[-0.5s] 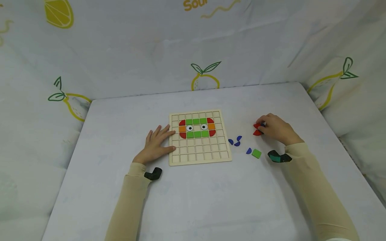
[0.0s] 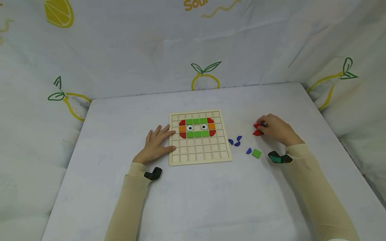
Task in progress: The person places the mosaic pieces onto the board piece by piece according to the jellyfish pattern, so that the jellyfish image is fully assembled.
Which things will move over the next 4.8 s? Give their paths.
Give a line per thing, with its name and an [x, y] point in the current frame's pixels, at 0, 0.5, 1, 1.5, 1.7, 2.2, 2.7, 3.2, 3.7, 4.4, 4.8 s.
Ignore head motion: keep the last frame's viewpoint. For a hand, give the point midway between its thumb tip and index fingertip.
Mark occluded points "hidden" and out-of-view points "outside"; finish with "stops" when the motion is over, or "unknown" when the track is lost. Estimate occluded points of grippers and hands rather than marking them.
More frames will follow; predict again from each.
green square tile: [256, 154] [256, 154] [255, 149] [227, 124] [216, 120] [206, 127] [202, 135] [199, 141] stops
right hand: [264, 127] [261, 148] [259, 151] [233, 127] [221, 122] [210, 129] [204, 137] [203, 141] [202, 142] [205, 138] [219, 133]

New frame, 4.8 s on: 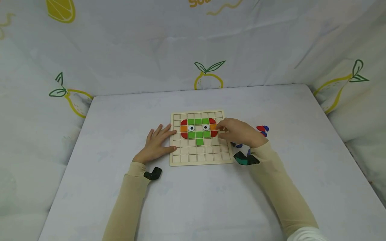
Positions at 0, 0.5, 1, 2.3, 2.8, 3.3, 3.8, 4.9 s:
red quarter-circle tile: [260, 128] [260, 128] [260, 128] [254, 114] [235, 113] [221, 119] [216, 127] [207, 142]
right hand: [221, 134] [244, 121] [263, 123] [259, 110] [240, 113] [227, 119] [219, 127] [213, 143]

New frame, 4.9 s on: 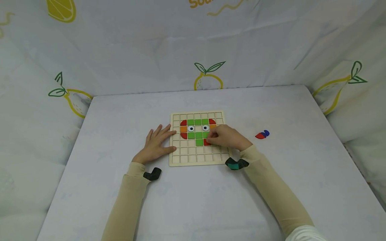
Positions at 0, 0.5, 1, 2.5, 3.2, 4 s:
red quarter-circle tile: [259, 136] [259, 136] hidden [249, 132] [242, 127] [219, 126]
right hand: [212, 143] [213, 143] [233, 126] [255, 131] [247, 129] [223, 127]

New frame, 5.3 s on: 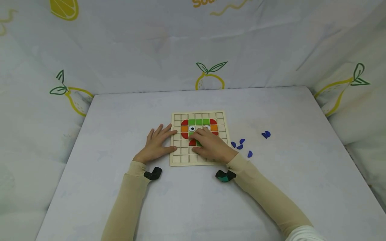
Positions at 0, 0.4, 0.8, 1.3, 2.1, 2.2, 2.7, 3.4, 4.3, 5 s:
blue semicircle tile: [242, 141] [242, 141] [242, 141] [242, 141] [242, 141] [242, 141] [239, 140] [236, 137] [215, 135] [209, 147]
right hand: [195, 144] [195, 146] [195, 145] [216, 121] [244, 128] [246, 130] [246, 142] [239, 135] [218, 133] [212, 145]

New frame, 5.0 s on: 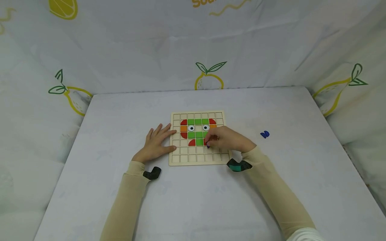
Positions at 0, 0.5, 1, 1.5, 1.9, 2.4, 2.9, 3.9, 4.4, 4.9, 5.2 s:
blue semicircle tile: [267, 133] [267, 133] [267, 133] [267, 133] [267, 133] [267, 133] [267, 133] [251, 127] [232, 121] [222, 129] [217, 138]
right hand: [211, 145] [210, 149] [210, 150] [213, 143] [229, 129] [250, 124] [264, 127] [256, 128] [237, 121] [226, 130] [222, 137]

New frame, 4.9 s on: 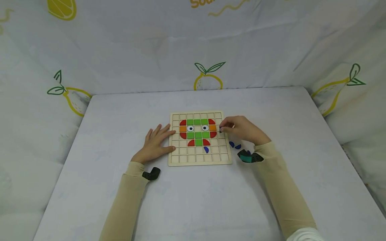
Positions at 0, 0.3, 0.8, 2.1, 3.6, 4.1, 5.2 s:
blue semicircle tile: [221, 129] [216, 138] [210, 149] [209, 159] stops
blue semicircle tile: [258, 132] [258, 132] [258, 132] [258, 132] [258, 132] [251, 131] [221, 128]
right hand: [225, 130] [222, 137] [215, 148] [214, 158] [258, 127] [256, 132] [223, 129]

